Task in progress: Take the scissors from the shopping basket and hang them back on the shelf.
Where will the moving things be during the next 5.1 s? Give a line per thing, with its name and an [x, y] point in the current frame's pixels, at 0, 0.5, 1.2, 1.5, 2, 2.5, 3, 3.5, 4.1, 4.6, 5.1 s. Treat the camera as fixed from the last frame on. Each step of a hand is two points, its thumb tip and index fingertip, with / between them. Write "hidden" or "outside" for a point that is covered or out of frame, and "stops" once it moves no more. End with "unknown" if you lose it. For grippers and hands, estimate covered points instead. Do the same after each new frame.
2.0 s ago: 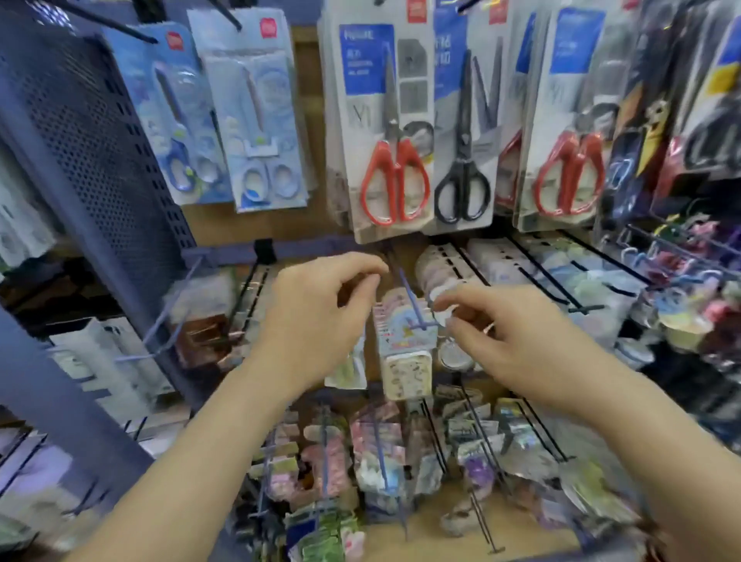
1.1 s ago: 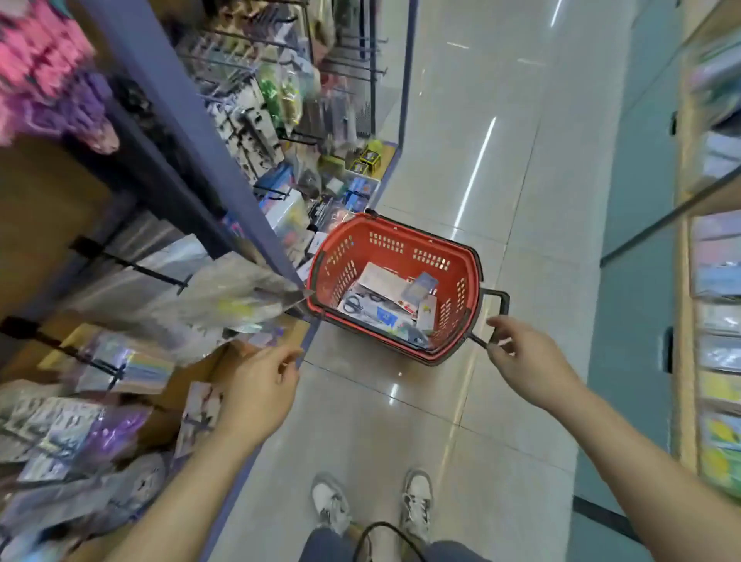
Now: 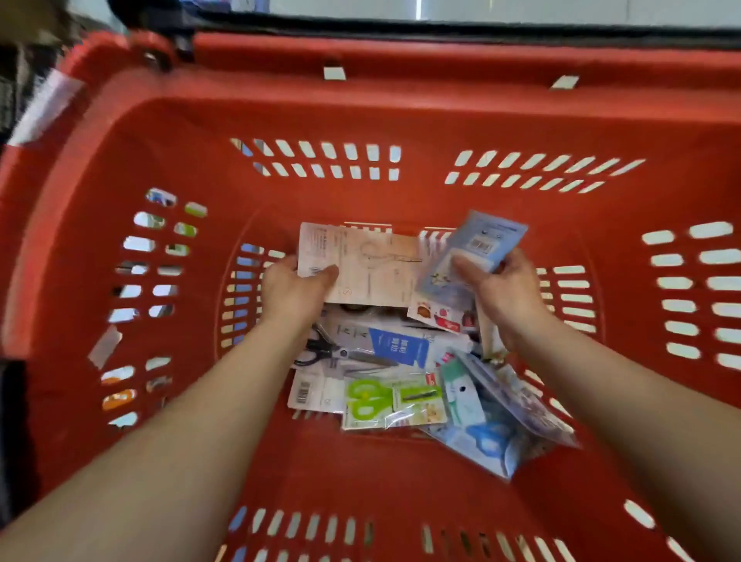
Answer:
blue-white pack of black non-stick scissors: hidden hidden [486, 323] [486, 333] [509, 339] outside hidden hidden hidden hidden hidden
black-yellow pack of blue-handled scissors: hidden [463, 384] [465, 383] [437, 319] [453, 326] hidden hidden hidden hidden hidden hidden
black-yellow pack of blue-handled scissors: hidden hidden [564, 325] [549, 315] [586, 322] hidden hidden hidden hidden hidden hidden
cartoon pack of small blue children's scissors: [465, 269] [499, 333] hidden hidden hidden hidden hidden hidden hidden hidden hidden
beige-backed pack of dark-handled scissors: [361, 265] [381, 257] [381, 257] [381, 257] [381, 257] [381, 257] hidden hidden hidden hidden hidden
left hand: [334, 271]/[327, 260] [412, 458]/[477, 424] [426, 386]/[455, 336] [359, 344]/[385, 298] [332, 292]/[338, 263] unknown
right hand: [454, 263]/[469, 251] [437, 369]/[449, 351] [492, 298]/[463, 321] [452, 330]/[459, 362] [476, 334]/[478, 357] outside unknown

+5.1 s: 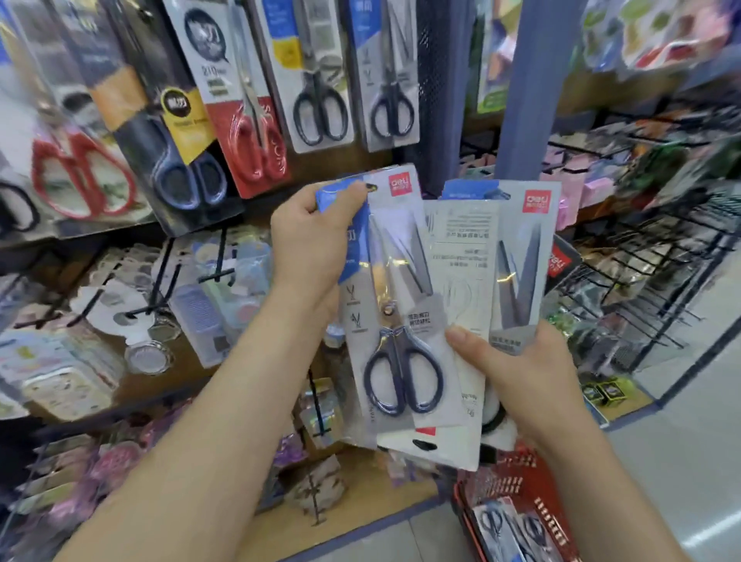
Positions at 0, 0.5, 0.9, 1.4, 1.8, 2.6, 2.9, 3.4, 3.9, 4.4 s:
blue-white pack of navy-handled scissors: [388, 301] [406, 98] [443, 49] [428, 35] [391, 54] [389, 49] stops
blue-white pack of black-handled scissors: [457, 319] [537, 208] [594, 165] [525, 181] [484, 163] [389, 8] [441, 210] [436, 196] [321, 189] [236, 296]
blue-white pack of black non-stick scissors: [515, 284] [640, 149] [715, 102] [634, 123] [593, 104] [517, 195] [531, 170] [523, 155] [503, 199] [339, 231]
black-yellow pack of blue-handled scissors: hidden hidden hidden hidden hidden [453, 307] [513, 344] [471, 346] [433, 214] [368, 384]
black-yellow pack of blue-handled scissors: [559, 261] [716, 129] outside [710, 96] [648, 81] [401, 269] [387, 268] [361, 268] [403, 265] [400, 168]
left hand: [357, 188]/[359, 196] outside outside outside [372, 20]/outside [381, 88]/[383, 54] [398, 182]/[422, 173] [398, 77]/[389, 59] [277, 64]/[273, 47] [220, 172]/[191, 155]
right hand: [452, 337]/[458, 314] [540, 223]/[585, 217] [581, 191]/[635, 144] [536, 187]/[549, 163] [506, 168]/[504, 142] [515, 170]/[489, 191] [517, 171]/[482, 168] [466, 204]/[461, 194] [522, 163]/[480, 206] [327, 208]/[351, 258]

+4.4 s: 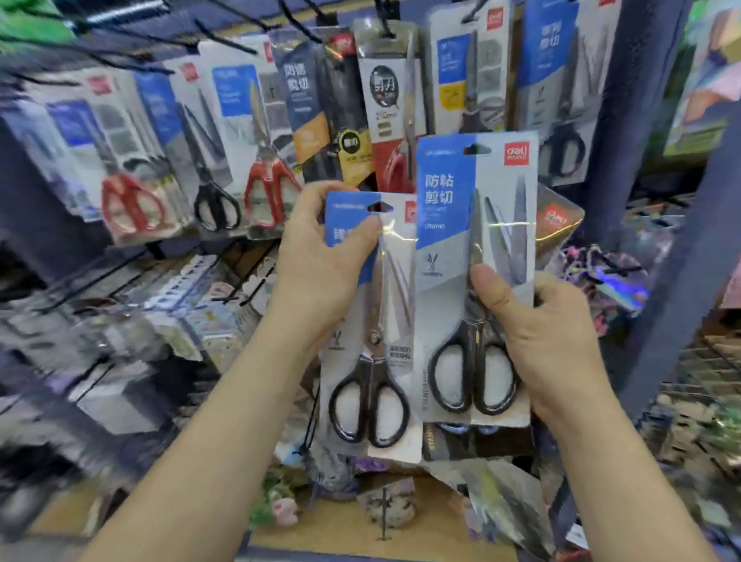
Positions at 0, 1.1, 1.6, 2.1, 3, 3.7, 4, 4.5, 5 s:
blue-white pack of black-handled scissors: [370, 324] [111, 167] [170, 165] [93, 109] [93, 109] [93, 109] hidden hidden hidden
blue-white pack of black non-stick scissors: [475, 282] [210, 240] [194, 230] [192, 216] [100, 181] [113, 195] [101, 179] [113, 183] [177, 160]
black-yellow pack of blue-handled scissors: [477, 444] [158, 252] [142, 233] [161, 332] [222, 242] [180, 240] [162, 231] [191, 234] [227, 221]
black-yellow pack of blue-handled scissors: [556, 229] [138, 310] [124, 289] [214, 155] [265, 160] [216, 142] [192, 132] [223, 130] [259, 122]
left hand: [377, 213]/[359, 198] [88, 43]/[55, 74] [134, 101]/[113, 66] [150, 168]/[161, 150] [72, 178]/[75, 163] [82, 175]/[85, 158] [68, 162]/[65, 145] [80, 161]/[60, 101] [161, 176]/[133, 107]
right hand: [469, 261]/[479, 307] [183, 241]/[192, 232] [148, 224]/[193, 223] [161, 196]/[189, 199] [244, 193]/[214, 197] [184, 183]/[190, 199] [170, 178]/[157, 190] [178, 170]/[213, 195] [232, 164]/[237, 206]

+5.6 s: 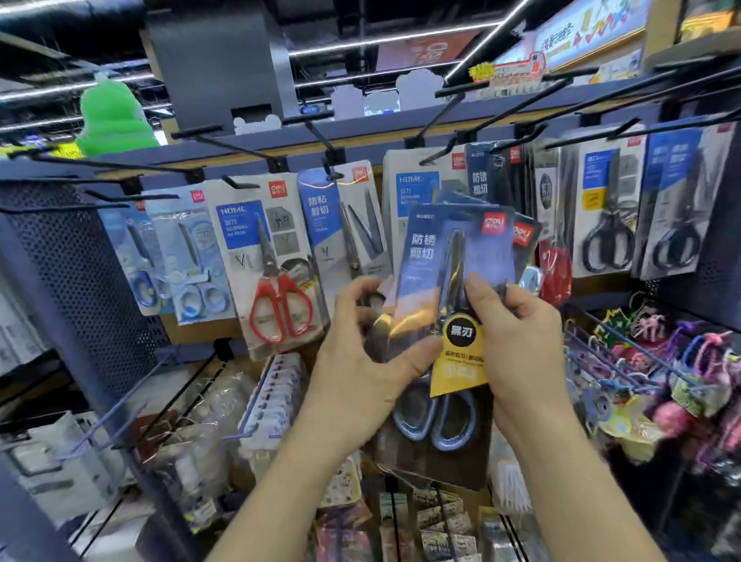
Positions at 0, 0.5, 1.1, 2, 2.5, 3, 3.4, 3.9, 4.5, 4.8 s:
black-yellow pack of blue-handled scissors: [446, 342] [410, 328] [420, 317] [552, 273] [550, 257] [514, 242] [512, 219] [512, 219] hidden hidden
black-yellow pack of blue-handled scissors: [521, 249] [485, 302] [490, 365] [691, 370] [719, 329] [707, 320] [664, 313] [638, 320] [597, 243] [575, 246]
cartoon pack of small blue children's scissors: hidden hidden hidden hidden hidden hidden hidden [676, 252] [670, 274] [642, 293]
left hand: [448, 341]/[395, 281] [377, 319]/[391, 325] [387, 325]/[394, 314] [570, 113]/[519, 121] [532, 128]/[517, 133] [474, 182]/[456, 125] [492, 166]/[472, 121] [577, 193]/[569, 194] [562, 104]/[568, 99] [537, 101]/[555, 103]
right hand: [466, 269]/[462, 317] [491, 293]/[475, 283] [432, 372]/[464, 287] [693, 319]/[710, 276] [705, 287]/[714, 249] [697, 277]/[722, 249] [657, 265]/[740, 182] [637, 269]/[658, 205] [630, 230]/[619, 241] [601, 243]/[583, 259]

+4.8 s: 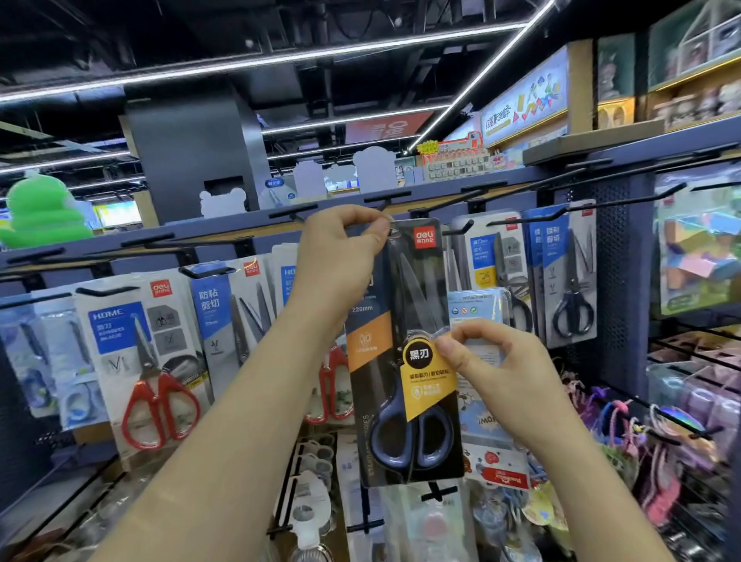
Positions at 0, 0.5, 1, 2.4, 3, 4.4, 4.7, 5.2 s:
black-yellow pack of blue-handled scissors: [405, 351] [406, 354] [389, 331] [401, 328] stops
cartoon pack of small blue children's scissors: [486, 388] [479, 377] [489, 354] [206, 457] outside [33, 368] [48, 358] outside
left hand: [382, 211]/[391, 214] [386, 327]/[379, 275] [361, 311]/[357, 264] [198, 363]/[191, 365] outside [44, 326]/[46, 302] [51, 332]/[56, 296] outside
right hand: [442, 341]/[441, 352] [432, 319]/[434, 336] [491, 319]/[549, 247] [216, 366]/[203, 376] outside [59, 357]/[60, 344] [19, 411]/[28, 369] outside

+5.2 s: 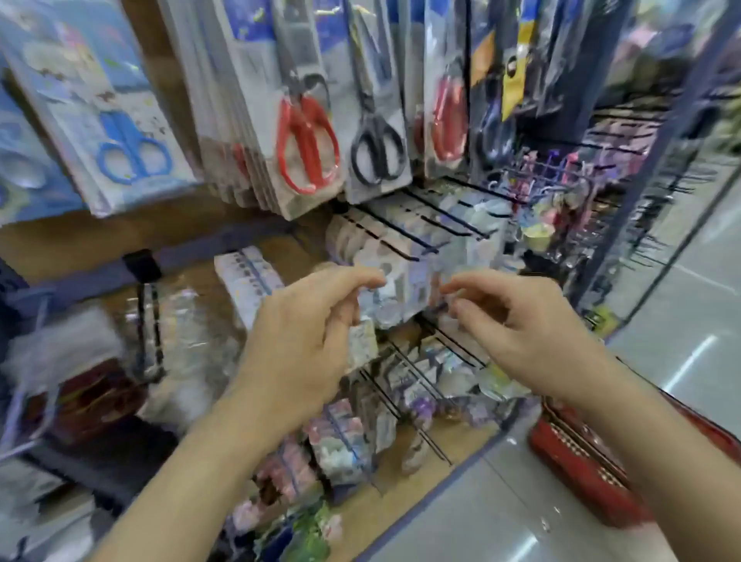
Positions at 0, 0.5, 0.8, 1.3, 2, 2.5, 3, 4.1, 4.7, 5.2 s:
bunch of blue-white scissor packs: hidden hidden [589, 457] [589, 457] [589, 457] [606, 466] [602, 469] [677, 395] [717, 355] [733, 314]
left hand: [347, 297]/[382, 281] [577, 424]/[598, 428] [641, 425]/[649, 431] [628, 405]/[633, 405] [583, 480]/[599, 458] [597, 463]/[602, 462] [597, 469]/[602, 465] [678, 380]/[669, 385] [686, 333]/[696, 335] [703, 309]/[681, 285]
right hand: [454, 303]/[434, 291] outside outside [711, 458]/[714, 456] [634, 502]/[632, 494] [659, 491]/[654, 483] [668, 495]/[656, 476] [680, 391]/[676, 394] [731, 348]/[724, 348] outside/[738, 291]

